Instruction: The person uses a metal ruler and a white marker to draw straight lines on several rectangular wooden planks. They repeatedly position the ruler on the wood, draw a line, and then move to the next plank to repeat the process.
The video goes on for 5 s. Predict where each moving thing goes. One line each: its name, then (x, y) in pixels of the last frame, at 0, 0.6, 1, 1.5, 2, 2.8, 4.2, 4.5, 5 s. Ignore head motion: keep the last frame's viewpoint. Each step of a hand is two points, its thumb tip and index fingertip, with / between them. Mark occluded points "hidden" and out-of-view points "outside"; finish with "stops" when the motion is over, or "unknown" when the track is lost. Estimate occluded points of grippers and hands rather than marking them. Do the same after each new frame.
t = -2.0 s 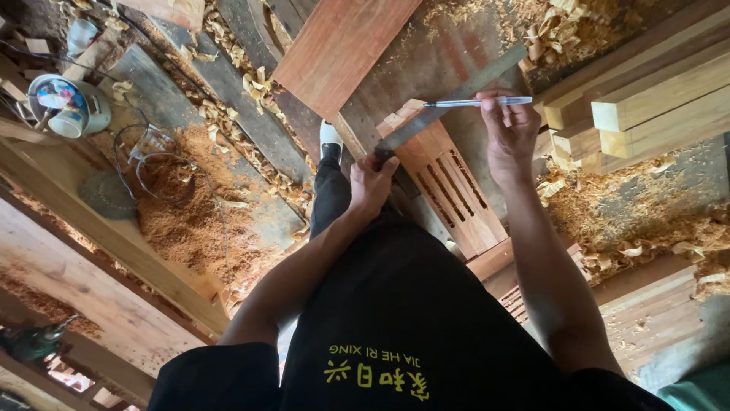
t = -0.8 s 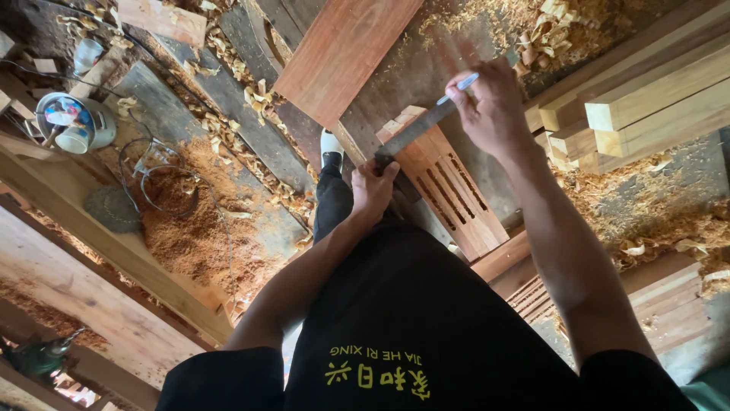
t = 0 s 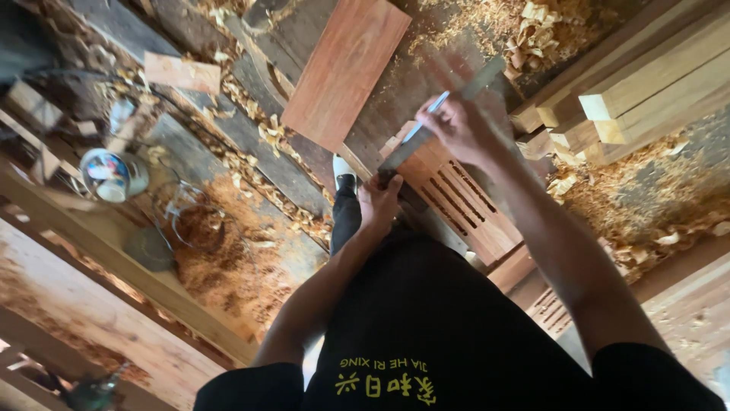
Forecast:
metal try square: (424, 132) (489, 134) (586, 262) (545, 256) (580, 259) stops
white pen: (425, 118) hidden hidden hidden hidden (529, 203) (538, 245) stops
reddish slotted wooden plank: (347, 69) (347, 69) (347, 69) (341, 31) (490, 84) (488, 173) stops
stack of slotted wooden planks: (455, 198) (455, 198) (455, 198) (455, 198) (455, 198) (455, 198) (470, 195) stops
reddish slotted wooden plank: (440, 211) (440, 211) (440, 211) (440, 211) (440, 211) (440, 211) (505, 230) (496, 227) (484, 224)
left hand: (399, 174)/(398, 178) (452, 202)/(442, 187) (365, 130)/(317, 63) (295, 61)/(321, 77) (425, 101)/(461, 107) (477, 118)/(465, 105) (454, 120)/(429, 136) (449, 121)/(428, 135) (448, 121)/(433, 129)
right hand: (419, 121)/(422, 121) (431, 203)/(437, 205) (531, 283)/(539, 282) (505, 290)/(517, 289) (553, 173)/(616, 129) (498, 191)/(507, 189) (532, 228)/(517, 239) stops

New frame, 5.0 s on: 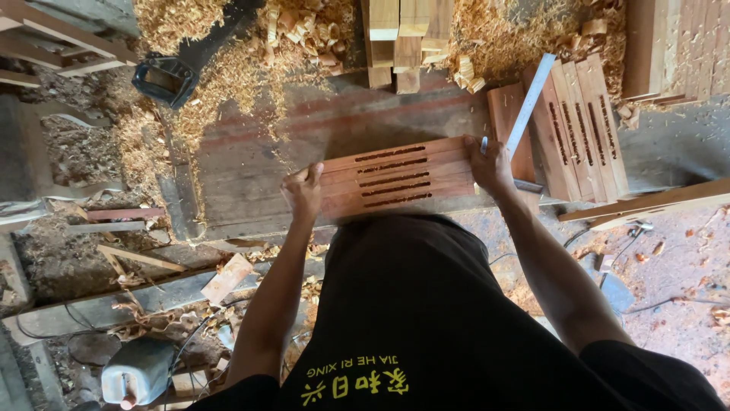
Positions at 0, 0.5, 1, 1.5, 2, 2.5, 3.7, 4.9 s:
metal try square: (525, 115) (525, 115) (525, 115) (525, 115) (525, 115) (527, 128) (509, 152) (481, 139)
white pen: (485, 144) (486, 142) (487, 142) (491, 141) (490, 146) hidden (526, 229) (501, 208)
left hand: (319, 162)/(320, 175) (315, 170)/(316, 174) (316, 171)/(316, 171) (317, 169)/(320, 179) (304, 167)/(313, 175) (399, 210)/(383, 142) (456, 210)/(461, 141) (453, 213)/(484, 166)
right hand: (467, 140)/(466, 154) (471, 147)/(475, 153) (467, 137)/(476, 156) (474, 139)/(479, 158) (477, 141)/(475, 154) (513, 200)/(532, 178) (504, 215)/(506, 219) (485, 197)/(477, 199)

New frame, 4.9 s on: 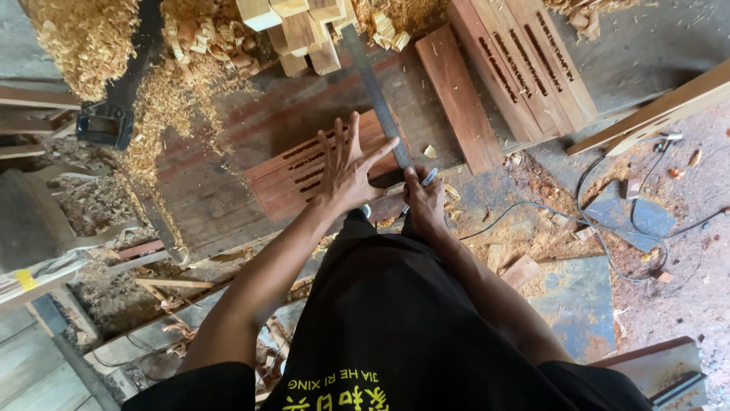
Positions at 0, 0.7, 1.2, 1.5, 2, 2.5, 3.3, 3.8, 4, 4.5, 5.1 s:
metal try square: (382, 110) (380, 108) (383, 107) (382, 106) (379, 114) (380, 113) (379, 109) (393, 96) (330, 148) (223, 234) (260, 171)
white pen: (429, 177) (429, 178) (430, 177) (431, 176) (408, 116) (438, 159) (429, 164) (431, 194) (407, 190) (353, 181) (299, 172)
left hand: (381, 194)/(394, 137) (378, 192)/(394, 136) (378, 190)/(394, 135) (379, 194)/(396, 137) (381, 200)/(394, 144) (382, 197)/(395, 144) (380, 195)/(393, 142) (393, 193)/(387, 176) (311, 214)/(302, 206) (276, 261)/(278, 260) (301, 217)/(307, 218)
right hand: (409, 169)/(403, 173) (409, 168)/(403, 173) (410, 167)/(404, 173) (412, 171)/(410, 170) (412, 124)/(406, 112) (421, 155)/(413, 151) (421, 168)/(423, 174) (403, 196)/(412, 198) (336, 223)/(325, 188) (332, 209)/(295, 155) (312, 220)/(293, 153)

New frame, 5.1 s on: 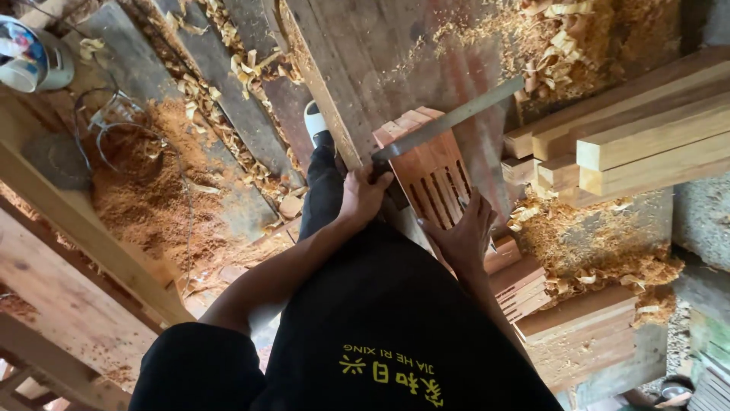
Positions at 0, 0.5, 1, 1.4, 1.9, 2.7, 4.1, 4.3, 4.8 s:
white pen: (465, 205) (468, 208) (468, 207) (467, 207) (470, 209) (470, 208) (480, 198) (483, 197) (501, 168)
right hand: (416, 222)/(475, 187) (417, 221)/(477, 188) (417, 222)/(478, 187) (417, 222)/(477, 187) (424, 221)/(477, 187) (426, 221)/(476, 188) (445, 206)/(474, 187) (450, 205)/(477, 188) (494, 166)/(488, 166)

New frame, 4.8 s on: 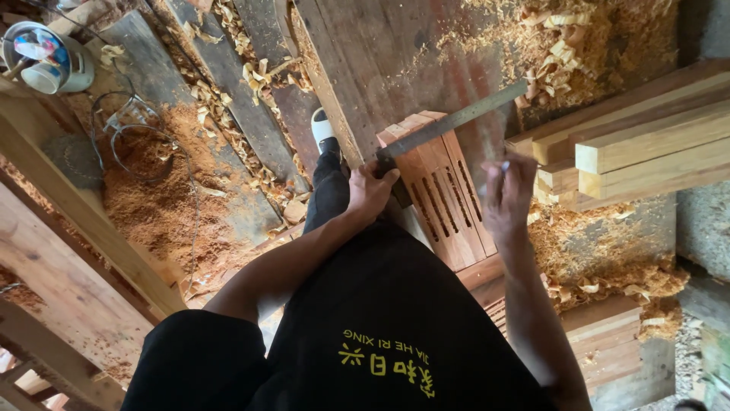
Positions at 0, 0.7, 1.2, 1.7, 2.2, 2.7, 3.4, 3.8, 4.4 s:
metal try square: (445, 124) (435, 131) (439, 128) (440, 126) (444, 125) (569, 266) (510, 317) (464, 285) (411, 267)
white pen: (500, 169) (454, 121) (481, 106) (480, 104) (488, 145) (472, 297) (451, 294) (441, 293) (387, 267)
reddish slotted wooden plank: (422, 208) (422, 208) (422, 208) (422, 208) (422, 208) (422, 208) (422, 208) (421, 210) (380, 182)
left hand: (397, 171)/(392, 170) (396, 173)/(391, 173) (395, 172)/(392, 172) (395, 172)/(392, 172) (396, 173)/(389, 174) (481, 300)/(470, 287) (395, 163)/(417, 166) (382, 172)/(391, 149) (356, 125)/(378, 112)
right hand: (493, 167)/(487, 167) (453, 121)/(450, 119) (485, 99)/(479, 101) (479, 99)/(477, 100) (478, 136)/(472, 140) (462, 277)/(481, 269) (473, 304)/(469, 314) (445, 286)/(448, 284) (403, 256)/(403, 250)

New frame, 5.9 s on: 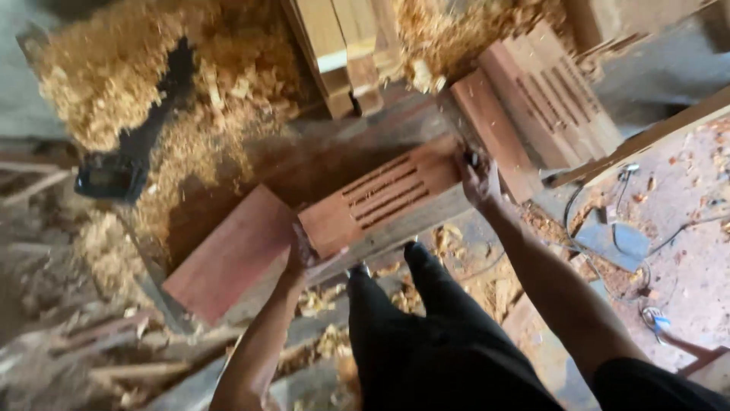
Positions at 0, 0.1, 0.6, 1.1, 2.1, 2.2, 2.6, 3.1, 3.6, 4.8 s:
metal try square: (459, 128) (451, 113) (487, 107) (545, 180) (454, 171) (455, 171) (461, 162) (465, 163) (463, 160) (463, 166)
white pen: hidden hidden hidden hidden hidden hidden (524, 180) (487, 147) (479, 139) (503, 191)
stack of slotted wooden planks: (384, 194) (385, 192) (395, 209) (389, 205) stops
left hand: (316, 220)/(323, 203) (335, 233)/(323, 210) (338, 222)/(332, 215) (553, 232)/(542, 214) (409, 144)/(423, 132) (409, 150)/(424, 137) (427, 145)/(427, 130) stops
right hand: (458, 154)/(458, 160) (457, 144)/(456, 147) (479, 150)/(492, 161) (558, 197)/(535, 192) (472, 212)/(483, 197) (471, 212)/(482, 200) (522, 178)/(510, 180) (506, 165)/(500, 151) (496, 159)/(492, 142) (518, 206)/(510, 195)

